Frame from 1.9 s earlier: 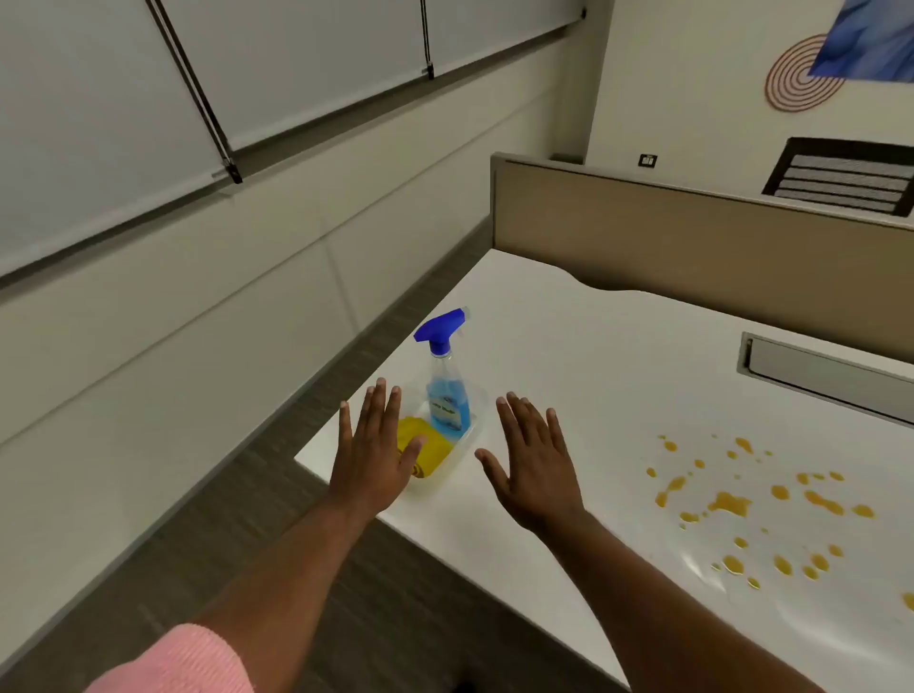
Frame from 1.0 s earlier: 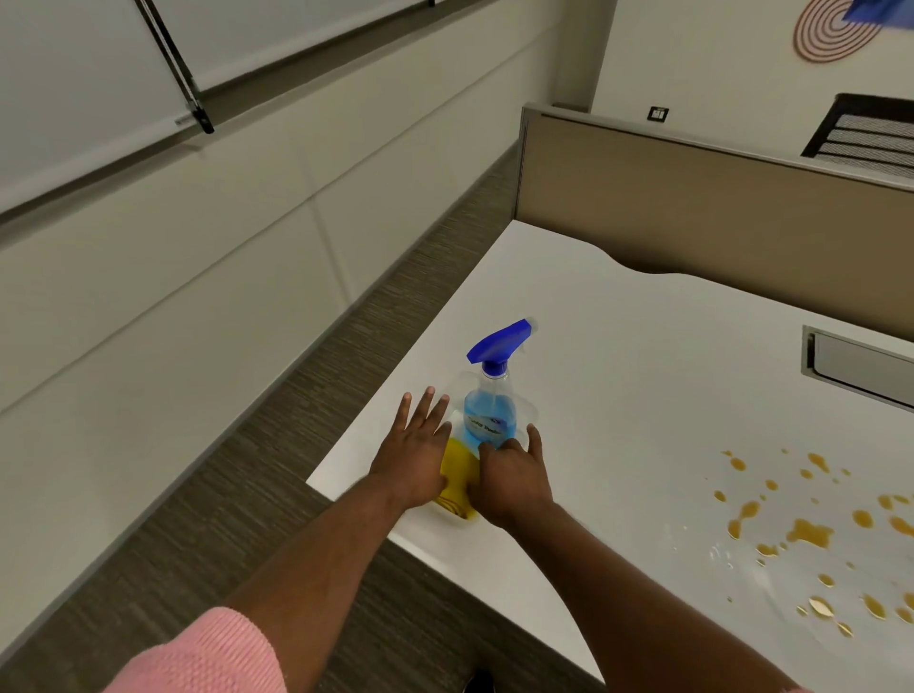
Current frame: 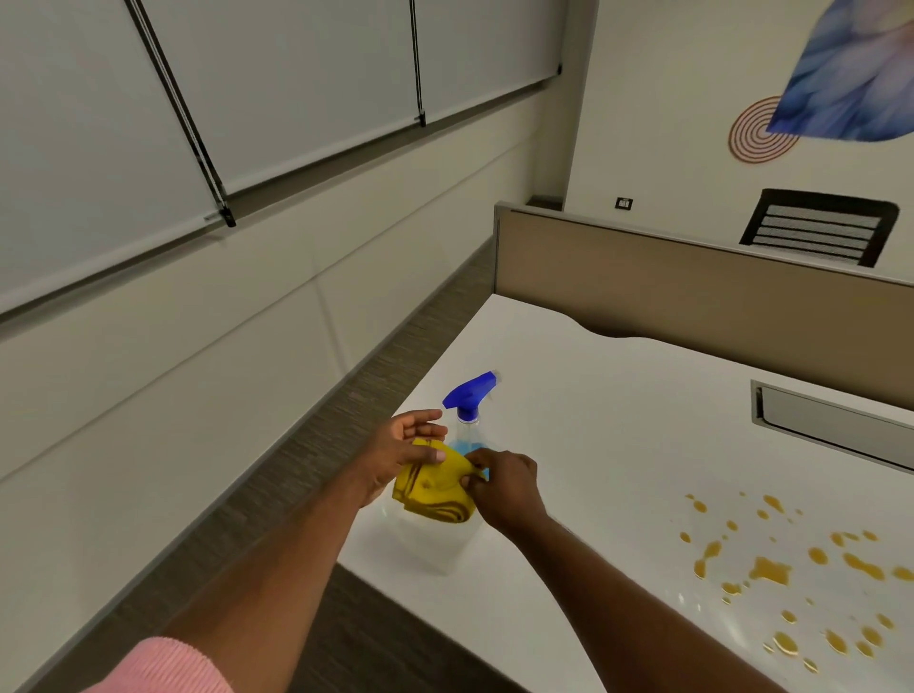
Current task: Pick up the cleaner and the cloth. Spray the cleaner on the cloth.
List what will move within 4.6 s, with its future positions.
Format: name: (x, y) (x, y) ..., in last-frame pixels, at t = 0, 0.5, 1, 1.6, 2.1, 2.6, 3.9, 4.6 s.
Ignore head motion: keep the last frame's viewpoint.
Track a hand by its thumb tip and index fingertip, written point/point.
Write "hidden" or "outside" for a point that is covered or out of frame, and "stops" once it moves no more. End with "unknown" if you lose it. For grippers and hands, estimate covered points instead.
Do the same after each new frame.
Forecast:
yellow cloth: (434, 481) (431, 485) (428, 479) (426, 452) (488, 323) (804, 248) outside outside
blue cleaner spray bottle: (468, 436) (468, 436) (468, 436) (475, 422) (574, 354) outside outside outside
left hand: (444, 453)/(440, 416) (435, 457)/(429, 421) (431, 450)/(425, 416) (428, 417)/(424, 380) (492, 282)/(483, 235) (852, 191)/(830, 113) outside outside
right hand: (466, 471)/(465, 460) (463, 467)/(482, 454) (447, 429)/(501, 393) (452, 402)/(487, 375) (582, 261)/(591, 268) outside outside outside

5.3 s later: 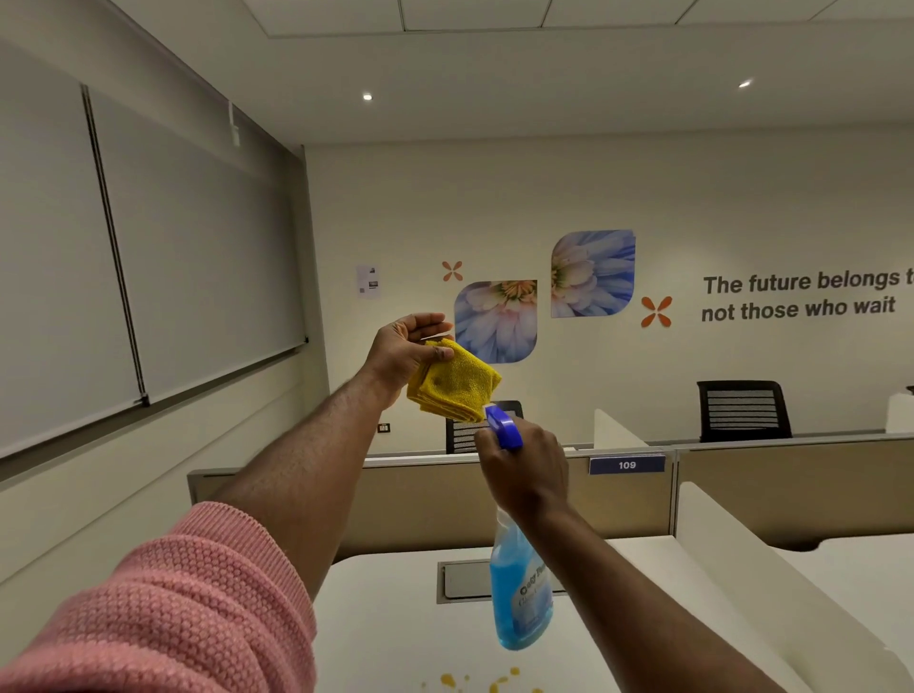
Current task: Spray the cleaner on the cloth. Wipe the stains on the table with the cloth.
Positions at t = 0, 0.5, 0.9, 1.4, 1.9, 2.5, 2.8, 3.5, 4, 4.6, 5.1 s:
yellow cloth: (454, 380) (429, 423) (361, 511) (255, 642) (166, 675) (168, 663) (184, 634) (293, 530) (417, 529) (469, 574) (464, 666)
blue cleaner spray bottle: (517, 546) (484, 565) (430, 617) outside outside outside stops
left hand: (450, 354)/(441, 323) (426, 405)/(417, 371) (357, 492)/(346, 457) (251, 610)/(236, 572) (155, 648)/(149, 614) (159, 638)/(157, 606) (172, 609)/(168, 579) (280, 510)/(271, 481) (396, 508)/(386, 482) (450, 570)/(443, 554) (445, 684)/(433, 660)
right hand: (487, 429)/(491, 448) (448, 456)/(457, 468) (393, 514)/(402, 526) (296, 608)/(309, 609) (214, 655)/(238, 647) outside/(240, 657) outside/(251, 620) (296, 538)/(355, 503) (419, 536)/(441, 516) (476, 563)/(489, 558) (462, 677)/(469, 666)

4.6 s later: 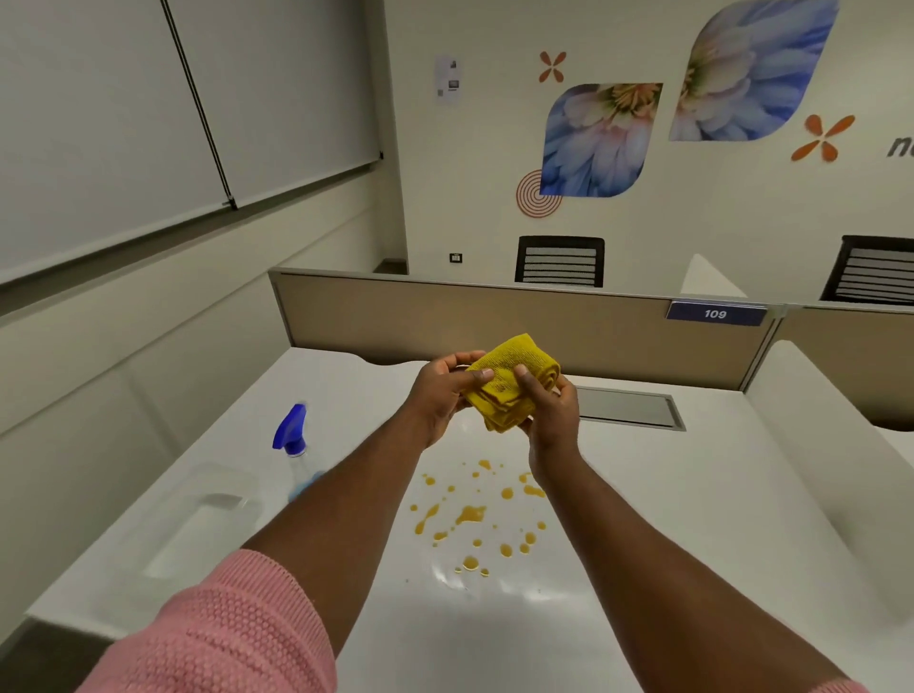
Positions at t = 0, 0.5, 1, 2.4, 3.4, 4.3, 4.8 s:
yellow cloth: (510, 381) (494, 454) (462, 518) (473, 556) (424, 506) (429, 486) (493, 534)
left hand: (490, 374)/(486, 361) (474, 463)/(467, 445) (409, 528)/(402, 497) (389, 556)/(388, 522) (387, 521)/(386, 494) stops
right hand: (517, 372)/(533, 372) (490, 461)/(499, 455) (458, 537)/(469, 509) (451, 570)/(470, 539) (407, 519)/(413, 491) (415, 501)/(419, 479) (477, 550)/(486, 520)

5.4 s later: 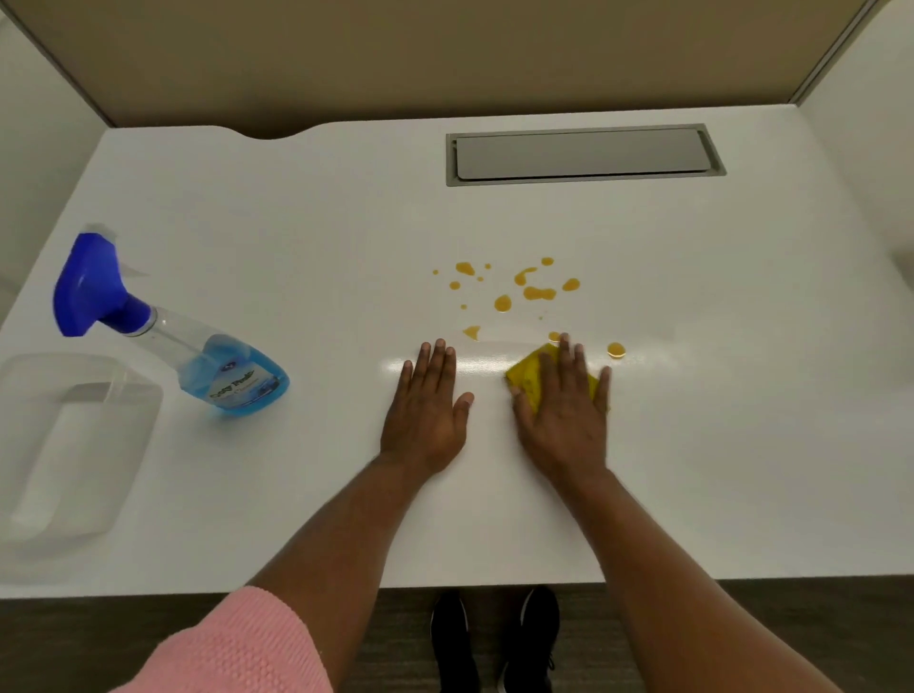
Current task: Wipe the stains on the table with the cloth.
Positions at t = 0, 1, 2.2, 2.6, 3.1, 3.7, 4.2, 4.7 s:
yellow cloth: (550, 377) (486, 337) (429, 302) (556, 266) (475, 254) (402, 353) (454, 377) (459, 380)
left hand: (463, 395)/(445, 350) (453, 395)/(444, 350) (395, 343)/(375, 303) (396, 339)/(373, 302) (394, 339)/(370, 301) (359, 353)/(343, 305) (401, 363)/(400, 348) (432, 361)/(432, 351)
right hand: (521, 388)/(551, 352) (466, 347)/(476, 311) (413, 323)/(422, 278) (544, 282)/(563, 248) (454, 272)/(467, 237) (394, 395)/(388, 337) (469, 366)/(467, 357) (510, 334)/(505, 341)

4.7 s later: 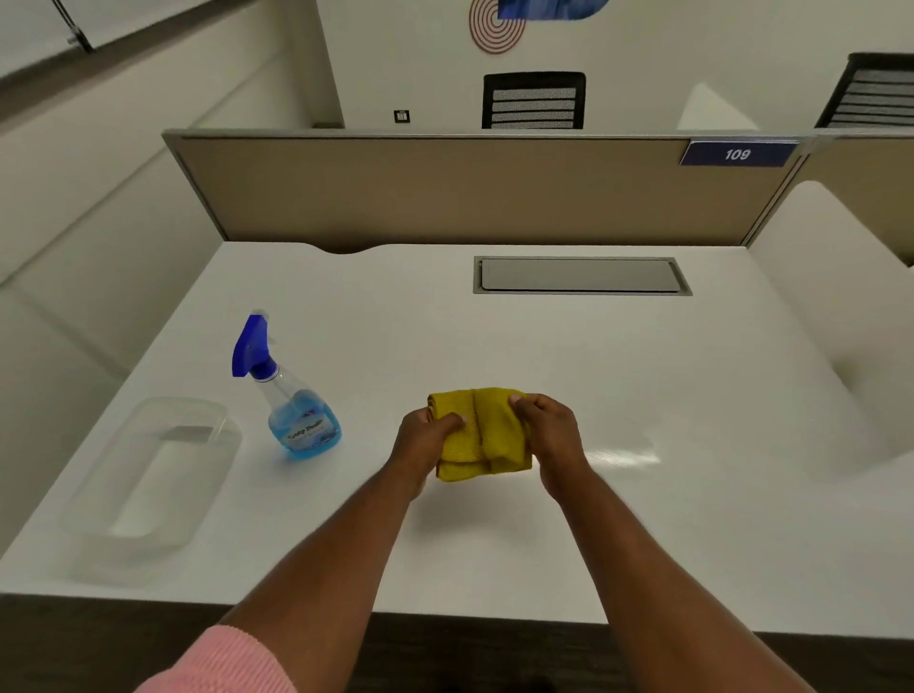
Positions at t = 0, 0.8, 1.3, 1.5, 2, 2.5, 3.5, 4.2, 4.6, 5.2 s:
yellow cloth: (480, 433) (520, 430) (501, 430) (478, 423) (424, 419) (514, 429) (557, 423) (531, 352) (508, 355) (622, 436)
left hand: (461, 417)/(460, 411) (507, 453)/(510, 442) (408, 434)/(390, 400) (405, 436)/(384, 404) (393, 435)/(384, 403) (435, 434)/(423, 397) (517, 431)/(512, 395) (469, 404)/(456, 372) stops
right hand: (519, 400)/(515, 405) (522, 414)/(532, 400) (477, 425)/(505, 397) (453, 421)/(476, 391) (399, 426)/(400, 395) (490, 433)/(498, 398) (531, 425)/(537, 391) (504, 353)/(512, 326) (491, 355)/(501, 329) (593, 430)/(611, 401)

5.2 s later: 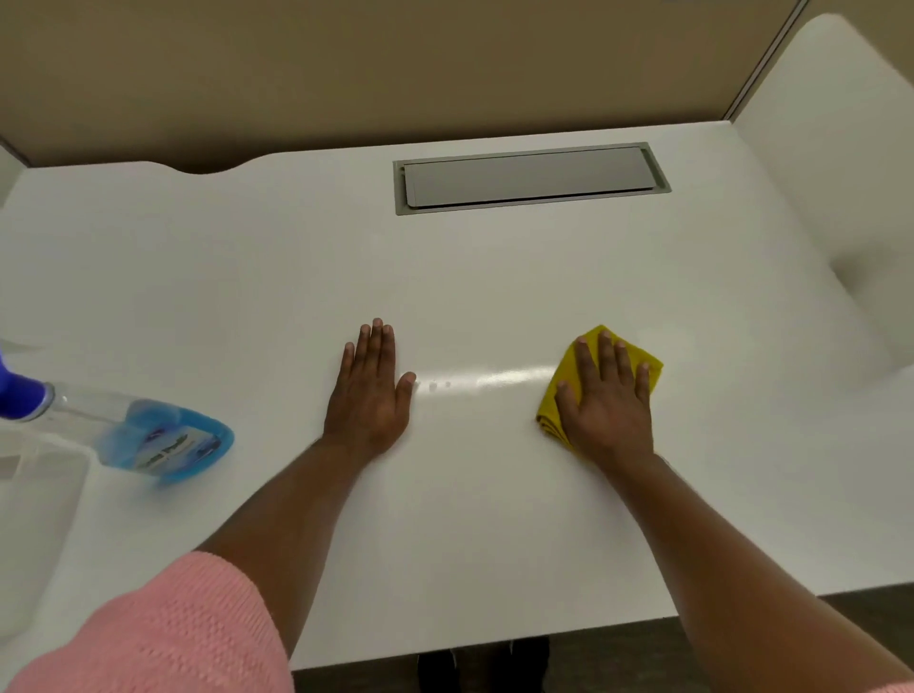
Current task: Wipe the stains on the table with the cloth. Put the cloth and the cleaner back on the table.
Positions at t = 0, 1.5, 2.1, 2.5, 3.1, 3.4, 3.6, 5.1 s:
yellow cloth: (600, 389) (313, 383) (368, 329) (565, 329) (427, 496) (437, 494) (439, 495) (277, 453)
left hand: (404, 377)/(381, 333) (285, 456)/(260, 413) (289, 458)/(262, 412) (289, 459)/(264, 413) (376, 484)/(358, 446) (414, 486)/(388, 456) (414, 487)/(396, 471) (251, 511)/(211, 397)
right hand: (564, 386)/(584, 344) (274, 397)/(275, 354) (337, 337)/(344, 296) (533, 328)/(552, 294) (402, 502)/(399, 449) (458, 491)/(483, 449) (456, 493)/(480, 439) (357, 455)/(322, 400)

